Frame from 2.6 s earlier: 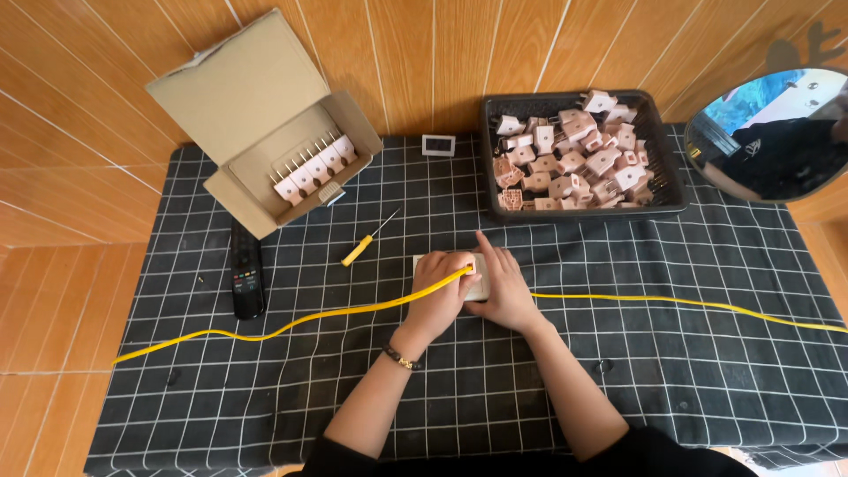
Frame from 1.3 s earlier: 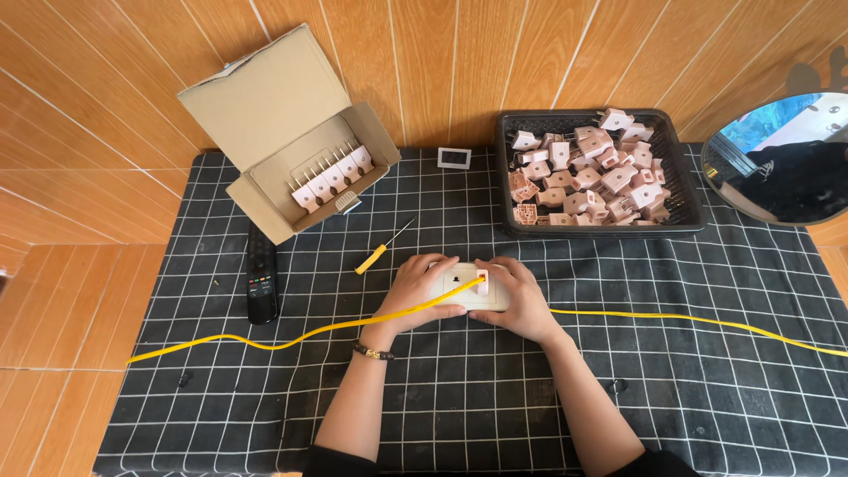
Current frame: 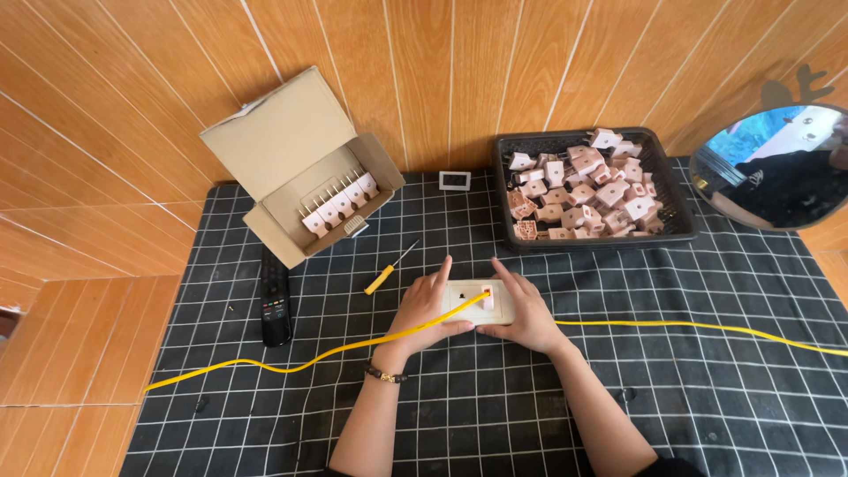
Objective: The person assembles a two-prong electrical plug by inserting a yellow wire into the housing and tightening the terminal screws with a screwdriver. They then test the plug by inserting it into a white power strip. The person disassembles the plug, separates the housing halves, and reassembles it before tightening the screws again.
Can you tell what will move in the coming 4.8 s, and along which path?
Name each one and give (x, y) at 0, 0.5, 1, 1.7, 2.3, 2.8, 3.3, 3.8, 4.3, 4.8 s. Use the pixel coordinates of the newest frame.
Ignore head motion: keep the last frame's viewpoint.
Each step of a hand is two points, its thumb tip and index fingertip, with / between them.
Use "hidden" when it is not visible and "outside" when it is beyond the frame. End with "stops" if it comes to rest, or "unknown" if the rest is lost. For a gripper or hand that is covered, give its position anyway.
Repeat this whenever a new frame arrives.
right hand: (479, 335)/(493, 259) (479, 334)/(490, 261) (479, 334)/(492, 259) (481, 334)/(482, 277) (481, 334)/(483, 273) (481, 334)/(482, 274) (481, 334)/(482, 276) (481, 334)/(480, 276) (480, 334)/(485, 269) (481, 334)/(485, 270)

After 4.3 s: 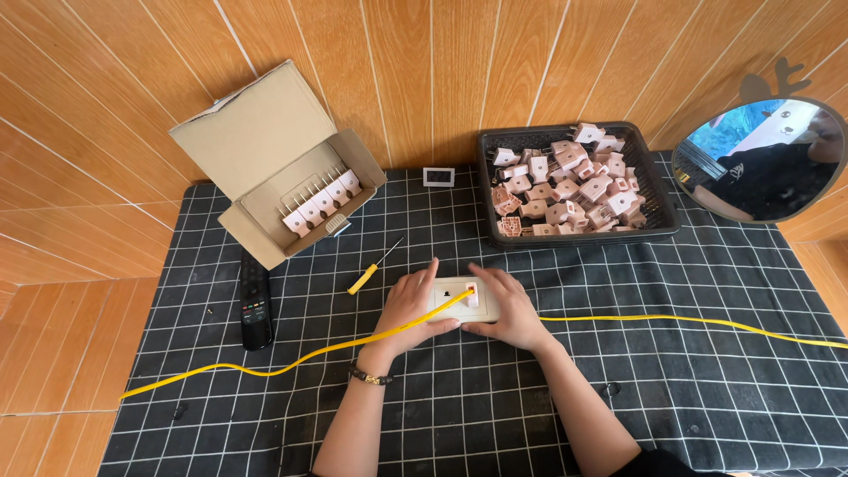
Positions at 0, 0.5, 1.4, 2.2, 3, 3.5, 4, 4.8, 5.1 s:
white power strip: (460, 299) (460, 299) (638, 326) (637, 307) stops
yellow-handled screwdriver: (372, 269) (372, 269) (372, 269) (372, 269) (372, 269) (410, 264) (423, 285) (410, 285) (414, 288)
pink plug housing half: (472, 295) (472, 295) (441, 274) (465, 276) (467, 271) (466, 267) (473, 267) (469, 271) (475, 274)
pink plug housing half: (469, 295) (469, 295) (439, 272) (462, 275) (465, 270) (466, 266) (472, 266) (463, 271) (469, 274)
left hand: (459, 323)/(440, 262) (459, 324)/(441, 265) (439, 284)/(435, 268) (430, 288)/(453, 288) (420, 289)/(417, 299) (397, 279)/(404, 266) (426, 294)/(425, 284) (395, 281)/(401, 284) (408, 295)/(413, 286)
right hand: (466, 333)/(471, 267) (467, 332)/(471, 268) (618, 349)/(684, 308) (496, 269)/(484, 276) (475, 278)/(466, 266) (473, 275)/(465, 259) (480, 274)/(470, 261) (465, 286)/(471, 263) (468, 289)/(477, 269)

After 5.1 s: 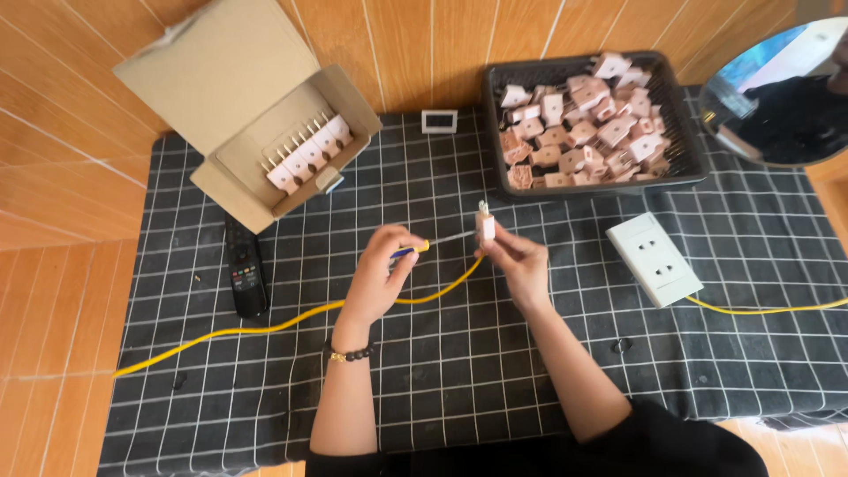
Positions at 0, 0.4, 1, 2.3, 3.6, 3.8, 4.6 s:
yellow-handled screwdriver: (424, 245) (435, 249) (442, 247) (441, 245) (473, 280) (472, 276) (481, 289)
pink plug housing half: (488, 228) (500, 240) (507, 231) (507, 232) (498, 233) (511, 227) (502, 230)
pink plug housing half: (481, 228) (493, 239) (500, 231) (499, 232) (460, 234) stops
left hand: (418, 254)/(424, 243) (425, 249)/(431, 233) (432, 242)/(436, 235) (432, 242)/(437, 237) (483, 293)/(474, 274) (471, 283)/(469, 271) (474, 295)/(479, 277)
right hand: (481, 244)/(490, 222) (489, 253)/(501, 230) (494, 247)/(504, 222) (496, 248)/(506, 226) (502, 237)/(504, 229) (519, 233)/(523, 225) (500, 238)/(498, 234)

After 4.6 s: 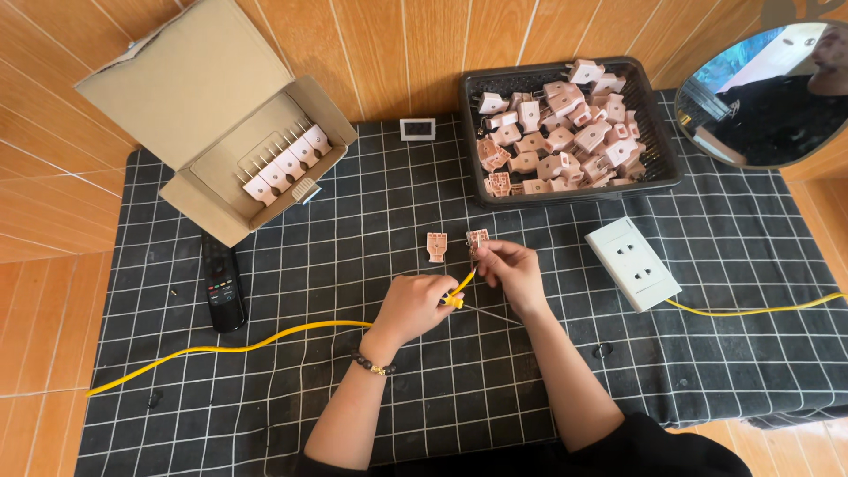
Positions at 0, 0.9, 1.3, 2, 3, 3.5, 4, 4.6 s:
yellow-handled screwdriver: (457, 302) (420, 263) (420, 265) (423, 263) (445, 295) (445, 294) (435, 278) (416, 269)
metal plug prong: hidden (477, 253) (478, 255) (476, 253) (472, 237) (472, 234) (449, 238) (449, 238)
left hand: (451, 307)/(456, 290) (418, 268)/(421, 258) (418, 270)/(421, 260) (414, 269)/(423, 252) (440, 297)/(446, 288) (441, 296)/(448, 285) (439, 286)/(443, 273) (415, 274)/(422, 263)

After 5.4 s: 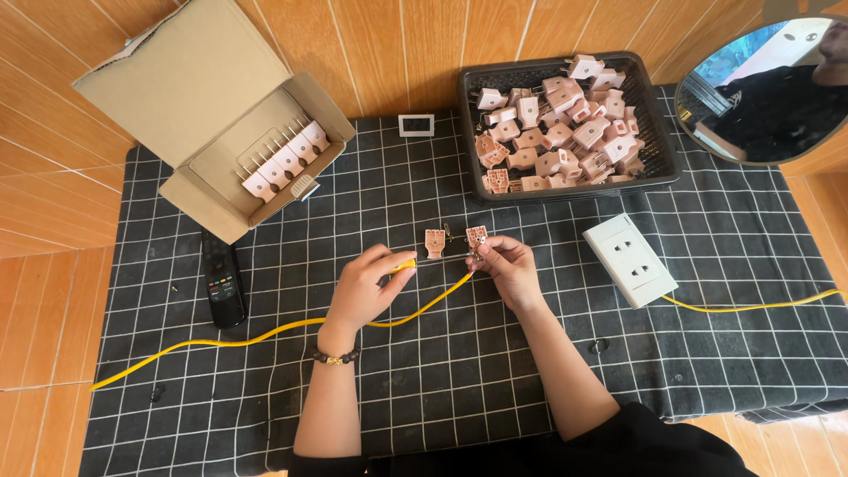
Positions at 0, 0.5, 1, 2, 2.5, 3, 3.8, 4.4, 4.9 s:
yellow wire: (289, 326) (288, 327) (290, 329) (286, 328) (283, 330) (281, 331) (278, 328) (271, 330) (271, 330)
yellow-handled screwdriver: (412, 262) (413, 267) (415, 265) (412, 260) (366, 234) (353, 244) stops
metal plug prong: (474, 256) (473, 254) (474, 256) (474, 252) (475, 254) (477, 256) hidden hidden (431, 258)
left hand: (412, 269)/(419, 256) (413, 274)/(421, 262) (408, 260)/(419, 254) (413, 266)/(419, 244) (370, 240)/(367, 232) (453, 280)/(451, 279) (457, 293)/(454, 291) (440, 273)/(448, 256) (422, 263)/(430, 245)
right hand: (481, 246)/(479, 245) (478, 246)/(477, 245) (473, 250)/(473, 248) (478, 247)/(478, 245) (477, 248)/(475, 244) (484, 250)/(481, 246) (529, 228)/(527, 229) (473, 248)/(476, 241) (471, 239)/(483, 231)

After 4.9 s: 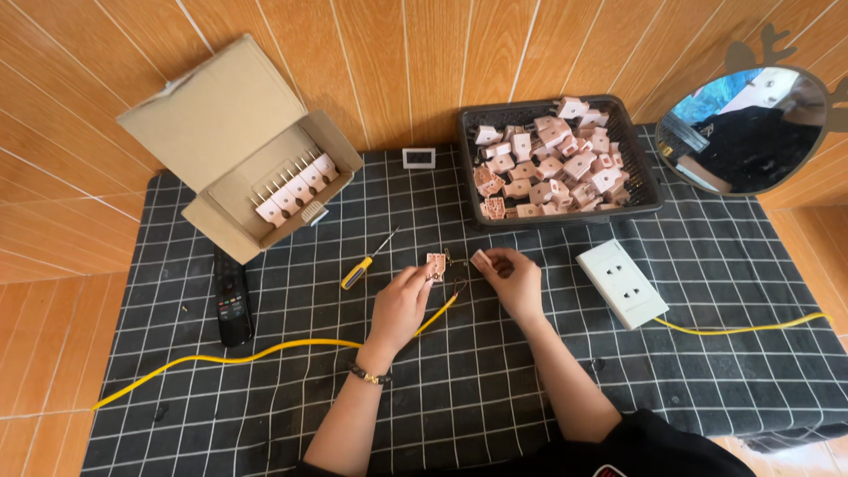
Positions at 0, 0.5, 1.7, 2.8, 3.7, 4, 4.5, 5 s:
yellow-handled screwdriver: (366, 264) (366, 264) (366, 264) (366, 264) (426, 268) (428, 282) stops
pink plug housing half: (482, 262) (459, 276) (457, 285) (457, 287) (489, 259) stops
metal plug prong: (437, 278) (441, 277) (437, 281) (452, 281) (484, 250) (479, 250) stops
left hand: (429, 283)/(436, 266) (437, 286)/(439, 278) (429, 283)/(435, 277) (417, 277)/(428, 274) (425, 277)/(426, 258) (425, 288)/(426, 278) stops
right hand: (474, 262)/(486, 254) (452, 281)/(449, 270) (450, 283)/(442, 289) (451, 283)/(444, 284) (484, 257)/(475, 252) (481, 264)/(477, 252) stops

